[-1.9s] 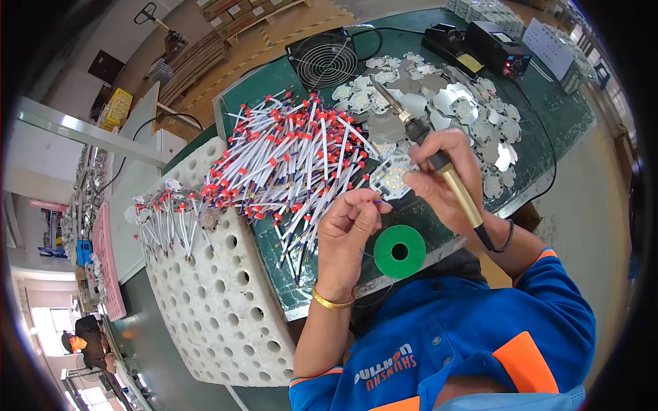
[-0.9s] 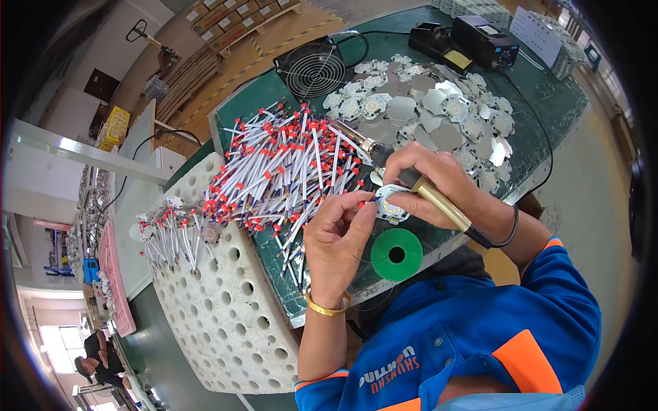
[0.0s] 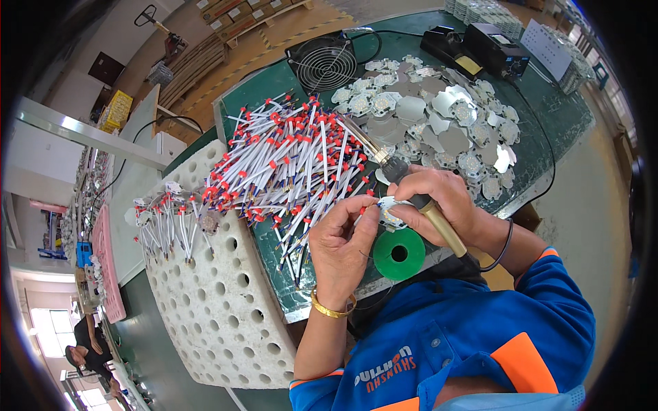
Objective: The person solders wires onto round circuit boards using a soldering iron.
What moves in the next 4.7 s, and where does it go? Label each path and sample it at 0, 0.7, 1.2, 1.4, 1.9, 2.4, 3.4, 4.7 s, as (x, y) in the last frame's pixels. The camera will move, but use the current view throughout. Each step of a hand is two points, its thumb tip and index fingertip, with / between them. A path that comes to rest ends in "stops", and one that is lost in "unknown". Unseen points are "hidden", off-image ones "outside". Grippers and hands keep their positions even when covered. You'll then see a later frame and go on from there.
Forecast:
soldering iron with gold handle: (417, 195) (463, 264) (453, 270) (451, 265) (451, 259) (456, 249) (417, 192) (401, 190)
round white LED circuit board: (392, 213) (370, 237) (380, 243) (378, 240) (381, 231) (378, 228) (381, 199) (382, 200)
white-sleeved wire with red grommet: (359, 216) (333, 257) (339, 266) (337, 264) (341, 256) (341, 246) (363, 254) hidden
left hand: (376, 212)/(374, 201) (348, 244)/(344, 235) (357, 252)/(352, 244) (355, 251)/(351, 244) (353, 242)/(353, 229) (354, 233)/(352, 223) (359, 214)/(363, 204) (384, 218)/(382, 213)
right hand: (396, 212)/(402, 194) (471, 296)/(455, 286) (453, 275)/(440, 292) (450, 268)/(437, 283) (454, 260)/(442, 272) (455, 252)/(445, 257) (397, 194)/(404, 187) (397, 210)/(389, 196)

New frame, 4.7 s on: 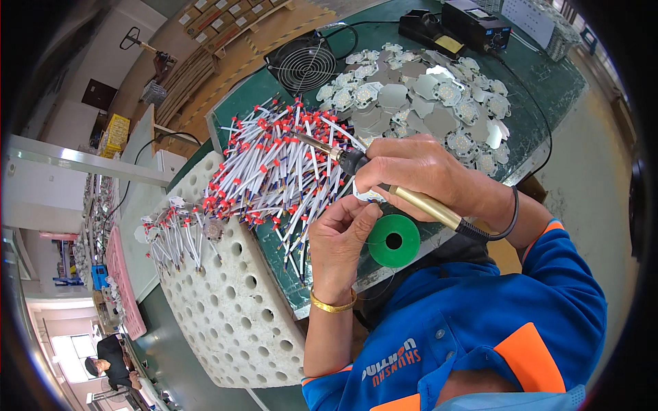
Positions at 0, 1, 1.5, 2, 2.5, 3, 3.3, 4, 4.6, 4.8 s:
soldering iron with gold handle: (382, 179) (391, 182) (393, 183) (468, 226) (456, 257) (442, 252) (440, 247) (436, 241) (429, 208) (386, 186)
round white LED circuit board: (368, 190) (378, 194) (375, 196) (347, 215) (344, 217) (340, 215) (337, 213) (336, 209) (338, 207) (349, 206)
white-sleeved wire with red grommet: hidden (365, 224) (357, 248) (348, 271) (350, 277) (348, 274) (347, 272) (348, 269) (350, 267) (357, 266)
left hand: (375, 207)/(373, 203) (387, 210)/(379, 206) (382, 211)/(378, 209) (348, 233)/(346, 242) (344, 236)/(345, 245) unknown
right hand: (382, 198)/(371, 186) (395, 196)/(385, 187) (384, 198)/(379, 192) (479, 269)/(462, 239) (450, 264)/(440, 271) (437, 255)/(428, 263) (434, 247)/(425, 254) (435, 246)/(424, 248) (418, 229)/(416, 214) (373, 212)/(372, 191)

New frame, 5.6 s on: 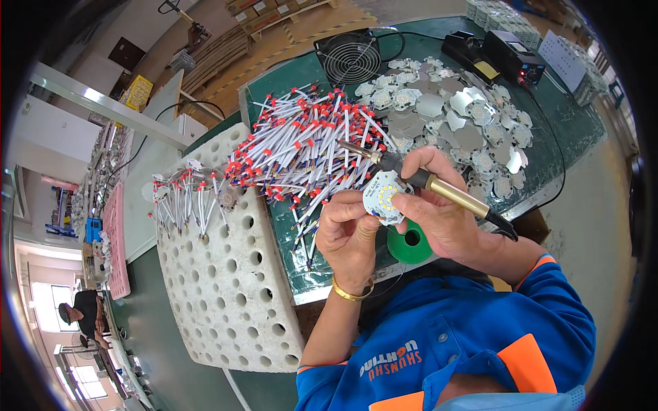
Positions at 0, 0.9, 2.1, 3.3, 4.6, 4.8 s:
soldering iron with gold handle: (419, 177) (481, 142) (472, 158) (430, 148) (416, 162) (424, 148)
round white LED circuit board: (387, 197) hidden (351, 158) (356, 175) hidden hidden
white-sleeved wire with red grommet: hidden (353, 217) (351, 181) (369, 195) (361, 196) (353, 193)
round white LED circuit board: hidden hidden (444, 177) (395, 158) (385, 175) (391, 157)
white-sleeved wire with red grommet: hidden hidden (368, 222) (381, 228) (380, 226) (373, 222)
left hand: (382, 215)/(366, 207) (293, 218)/(311, 208) (378, 176)/(373, 173) (384, 191)/(394, 185) (385, 192)/(383, 188) (376, 188)/(371, 181)
right hand: (399, 202)/(404, 172) (467, 154)/(473, 140) (444, 192)/(459, 164) (408, 165)/(420, 146) (399, 182)/(409, 163) (405, 163)/(415, 142)

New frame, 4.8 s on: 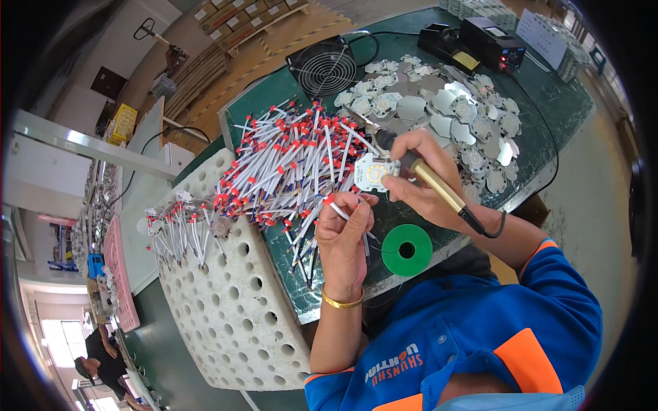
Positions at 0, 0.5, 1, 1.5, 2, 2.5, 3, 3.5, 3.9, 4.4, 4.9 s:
soldering iron with gold handle: (408, 158) (396, 170) (440, 188) (470, 260) (462, 260) (460, 258) (467, 248) (391, 208) (409, 205) (430, 218) (469, 255)
round white LED circuit board: hidden hidden hidden hidden hidden hidden hidden (338, 220) (338, 221) (349, 226) (344, 241)
white-sleeved wire with red grommet: (341, 213) (344, 218) (335, 237) (338, 262) (340, 262) (343, 258) (341, 252) (350, 242) (351, 236) (363, 246) (359, 262)
round white LED circuit board: (375, 173) (366, 189) (354, 206) (356, 229) (358, 229) (361, 225) (357, 220) (371, 222) (375, 214) (395, 223) (388, 236)
white-sleeved wire with red grommet: (365, 239) hidden hidden hidden hidden hidden (368, 274) (369, 272) (369, 271) hidden hidden
left hand: (364, 205)/(358, 198) (371, 208)/(371, 208) (362, 225)/(360, 229) (364, 248)/(360, 254) (366, 251)/(364, 248) (369, 245)/(367, 251) (366, 240)/(366, 246) (377, 234)/(374, 236) (359, 235)/(368, 219) (379, 240)/(381, 221) (375, 249)/(375, 237)
right hand: (390, 176)/(398, 153) (382, 196)/(383, 169) (425, 216)/(422, 193) (471, 262)/(459, 275) (463, 262)/(451, 274) (463, 260)/(451, 266) (470, 251)/(459, 249) (384, 219)/(376, 209) (383, 218)/(394, 207) (400, 233)/(417, 220) (470, 275)/(462, 261)

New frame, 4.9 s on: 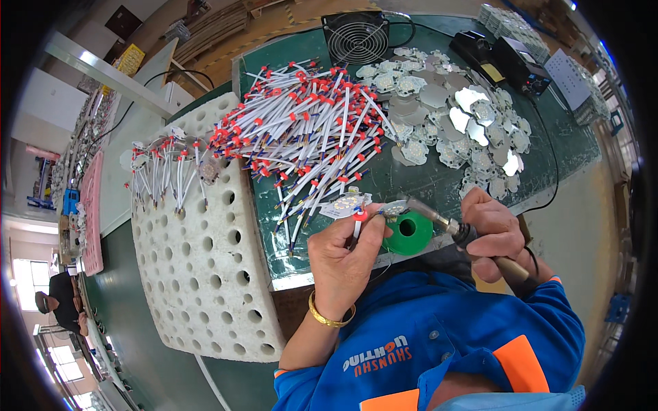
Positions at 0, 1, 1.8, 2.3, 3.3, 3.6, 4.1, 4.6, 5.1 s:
soldering iron with gold handle: (475, 244) (471, 233) (463, 236) (446, 200) (432, 196) (443, 158) (425, 178) (448, 170) (450, 156)
round white LED circuit board: (345, 204) (351, 196) (349, 193) (353, 189) (356, 187) (316, 171) (338, 188) (320, 171) (319, 158)
white-sleeved wire with red grommet: (357, 230) (356, 219) (355, 217) (359, 211) (362, 207) (327, 195) (326, 195) (325, 196) (335, 182)
round white LED circuit board: (393, 209) (394, 207) (396, 203) (399, 205) (395, 208) (330, 162) (351, 181) (339, 168) (326, 148)
white-sleeved wire with red grommet: hidden hidden hidden hidden hidden (335, 189) (334, 191) (333, 193) (341, 175)
round white LED circuit board: (413, 151) (413, 151) (413, 151) (413, 151) (413, 151) (416, 150) (408, 170) (414, 171) (411, 179)
white-sleeved wire with red grommet: hidden hidden hidden hidden hidden hidden (348, 205) (348, 206) (352, 219)
round circuit board with silver back: hidden hidden hidden hidden hidden (404, 154) (397, 171) (405, 193) (405, 193)
left hand: (377, 219)/(378, 208) (376, 215)/(380, 206) (374, 209)/(378, 202) (374, 206)/(382, 201) (373, 205)/(382, 203) (347, 185)/(348, 180) (357, 210)/(346, 192) (353, 187)/(346, 183) (351, 171)/(357, 165)
right hand: (472, 265)/(468, 247) (461, 237)/(455, 240) (460, 238)/(452, 243) (436, 219)/(433, 209) (406, 207)/(418, 190) (425, 168)/(430, 152) (422, 181)/(418, 173) (429, 176)/(434, 160) (415, 177)/(433, 154)

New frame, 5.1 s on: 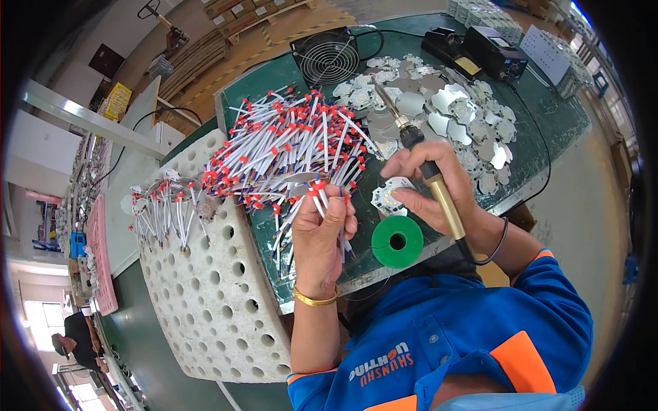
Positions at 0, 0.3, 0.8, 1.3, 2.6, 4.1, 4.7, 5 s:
soldering iron with gold handle: (428, 166) (422, 163) (419, 165) (411, 195) (451, 191) (441, 267) (399, 195) (399, 201)
round white LED circuit board: (302, 188) (321, 186) (331, 186) (332, 189) (313, 222) (316, 243) (327, 226) (321, 222)
white-sleeved wire with red grommet: (321, 209) (336, 208) (343, 208) (344, 210) (330, 242) (337, 259) (346, 245) (334, 237)
round white LED circuit board: (307, 178) (326, 178) (337, 177) (336, 180) (321, 217) (323, 235) (336, 218) (328, 213)
white-sleeved wire with red grommet: (326, 201) (343, 204) (349, 203) (349, 204) (336, 237) (343, 253) (352, 239) (341, 232)
round white LED circuit board: (393, 195) (393, 186) (387, 177) (379, 204) (360, 209) (363, 220) (378, 215) (369, 215)
white-sleeved wire with red grommet: (342, 241) (352, 243) (359, 243) (359, 246) hidden hidden hidden (356, 268)
left hand: (335, 196)/(340, 188) (355, 203)/(357, 193) (363, 205)/(365, 195) (365, 204)/(367, 198) (352, 228)/(352, 228) (354, 243)/(356, 248) (366, 232)/(367, 233) (350, 230)/(352, 215)
right hand: (397, 192)/(410, 168) (399, 190)/(404, 163) (391, 187)/(401, 160) (392, 204)/(396, 188) (428, 240)/(424, 202) (443, 265)/(433, 269) (390, 208)/(386, 195) (382, 212)/(384, 202)

